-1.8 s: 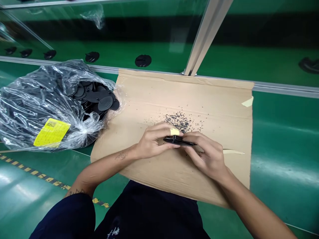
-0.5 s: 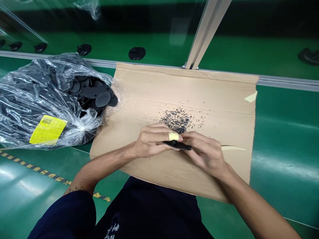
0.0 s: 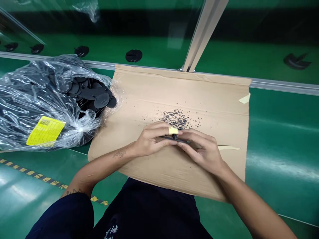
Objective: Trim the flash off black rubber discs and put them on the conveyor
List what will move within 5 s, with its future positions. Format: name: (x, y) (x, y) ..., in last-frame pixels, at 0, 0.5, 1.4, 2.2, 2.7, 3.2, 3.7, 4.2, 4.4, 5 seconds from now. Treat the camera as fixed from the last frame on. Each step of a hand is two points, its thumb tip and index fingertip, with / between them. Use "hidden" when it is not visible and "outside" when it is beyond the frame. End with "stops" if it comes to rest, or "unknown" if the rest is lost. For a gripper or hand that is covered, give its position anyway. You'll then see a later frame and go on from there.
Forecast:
black round disc assembly: (175, 139) (168, 128) (173, 136) (172, 137) (169, 136) (168, 131) (173, 136) (174, 141) stops
cream-handled flush cutters: (223, 149) (223, 149) (194, 137) (193, 138) (196, 136) (195, 141) (195, 155) (196, 139) stops
left hand: (177, 141)/(181, 133) (172, 127)/(170, 122) (176, 135)/(179, 128) (176, 137)/(179, 130) (178, 138)/(180, 130) (174, 131)/(173, 123) (173, 133)/(179, 128) (170, 131)/(180, 131) (171, 132)/(181, 129) (174, 137)/(183, 129)
right hand: (178, 141)/(174, 138) (215, 164)/(215, 144) (187, 141)/(189, 126) (189, 137)/(190, 127) (189, 138)/(188, 125) (188, 144)/(187, 132) (186, 152)/(187, 138) (192, 139)/(191, 126) stops

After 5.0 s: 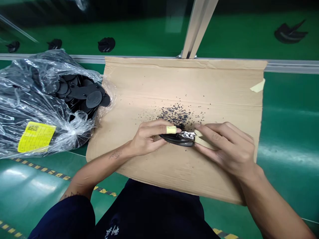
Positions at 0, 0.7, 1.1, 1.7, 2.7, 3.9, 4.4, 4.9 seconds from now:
black round disc assembly: (177, 139) (177, 142) (177, 137) (173, 124) (191, 131) (129, 40) stops
cream-handled flush cutters: (199, 139) (198, 141) (200, 138) (212, 131) hidden (232, 146) stops
black notched disc part: (290, 34) (290, 34) (290, 34) (290, 34) (290, 34) (290, 34) (270, 16) (260, 43)
left hand: (173, 137)/(183, 128) (171, 137)/(185, 131) (173, 139)/(182, 129) (174, 129)/(173, 126) (175, 127)/(182, 122) unknown
right hand: (195, 137)/(193, 126) (195, 140)/(189, 128) (193, 141)/(189, 128) (203, 135)/(207, 121) (210, 148)/(196, 145) (276, 89)/(266, 95) outside/(278, 4) (230, 68)/(254, 64)

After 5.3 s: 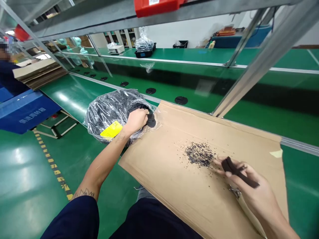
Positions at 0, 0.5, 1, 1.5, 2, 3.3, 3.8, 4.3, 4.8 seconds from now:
black notched disc part: (238, 173) (230, 164) (224, 166) (217, 168) (212, 168) (211, 165) (210, 164) stops
small flat black disc: (149, 117) (207, 148) (211, 163) (205, 164) stops
left hand: (147, 117)/(148, 117) (211, 143)/(198, 141) (214, 157)/(208, 161) (211, 155)/(199, 152) (206, 158)/(198, 157) (214, 172)/(216, 162) (212, 168)/(216, 162) (213, 172)/(215, 164) (213, 172)/(212, 165)
right hand: (221, 170)/(233, 173) (219, 168)/(228, 162) (219, 164)/(225, 160) (214, 166)/(212, 156) (212, 168)/(210, 156) (213, 171)/(212, 167) (211, 170)/(210, 166) (210, 171)/(208, 167) (209, 171)/(207, 168)

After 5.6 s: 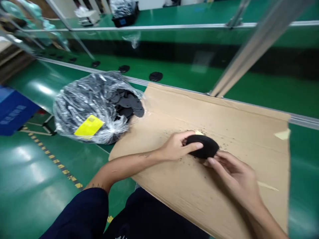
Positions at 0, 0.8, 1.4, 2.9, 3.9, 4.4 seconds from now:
cream-handled flush cutters: (263, 185) (276, 183) (224, 157) (230, 159) (210, 171) (209, 176)
black notched disc part: (202, 146) (195, 143) (196, 148) (194, 146) (198, 150) (199, 153)
small flat black disc: (200, 145) (193, 142) (194, 147) (192, 145) (196, 149) (196, 152)
left hand: (202, 143)/(202, 139) (197, 143)/(202, 137) (199, 148)/(206, 143) (200, 149)/(203, 142) (195, 151)/(198, 143) (199, 153)/(204, 150)
right hand: (207, 160)/(206, 154) (267, 183)/(249, 164) (217, 159)/(220, 146) (221, 157)/(227, 145) (206, 168)/(210, 161) (207, 173)/(212, 164)

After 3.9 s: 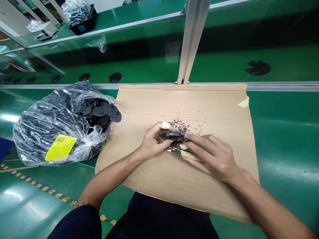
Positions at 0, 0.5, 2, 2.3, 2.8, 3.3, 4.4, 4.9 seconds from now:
cream-handled flush cutters: (187, 153) (187, 157) (198, 140) (198, 141) (199, 141) (199, 137) (224, 159) (224, 159)
black notched disc part: (173, 137) (174, 139) (176, 140) (176, 142) (177, 139) (172, 136) (149, 74) (154, 74)
small flat black disc: (171, 136) (172, 139) (174, 139) (174, 141) (175, 138) (170, 136) (149, 76) (154, 74)
left hand: (172, 138)/(172, 130) (175, 139)/(179, 135) (176, 142)/(177, 136) (176, 143)/(178, 137) (177, 142)/(178, 135) (177, 139)/(179, 132) (150, 79)/(152, 75) (149, 76)/(152, 70)
right hand: (184, 151)/(183, 143) (185, 155)/(184, 146) (193, 140)/(191, 128) (193, 142)/(191, 129) (193, 143)/(189, 131) (194, 140)/(192, 127) (249, 184)/(256, 164) unknown

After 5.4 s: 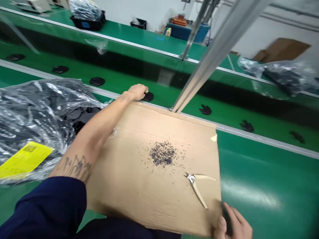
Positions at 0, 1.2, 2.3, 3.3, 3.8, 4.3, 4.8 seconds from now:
black notched disc part: (147, 96) (137, 96) stops
small flat black disc: (147, 96) (137, 96) stops
black notched disc part: (205, 110) hidden (177, 162) (176, 161) (177, 162) (172, 164) (171, 163)
small flat black disc: hidden (106, 124) (158, 146) (158, 151) (164, 154) (166, 159) (165, 157)
left hand: (143, 95)/(147, 94) (101, 121)/(105, 119) (166, 140)/(163, 137) (160, 148)/(151, 139) (165, 157)/(162, 144) (165, 162)/(167, 146) (165, 161)/(166, 147)

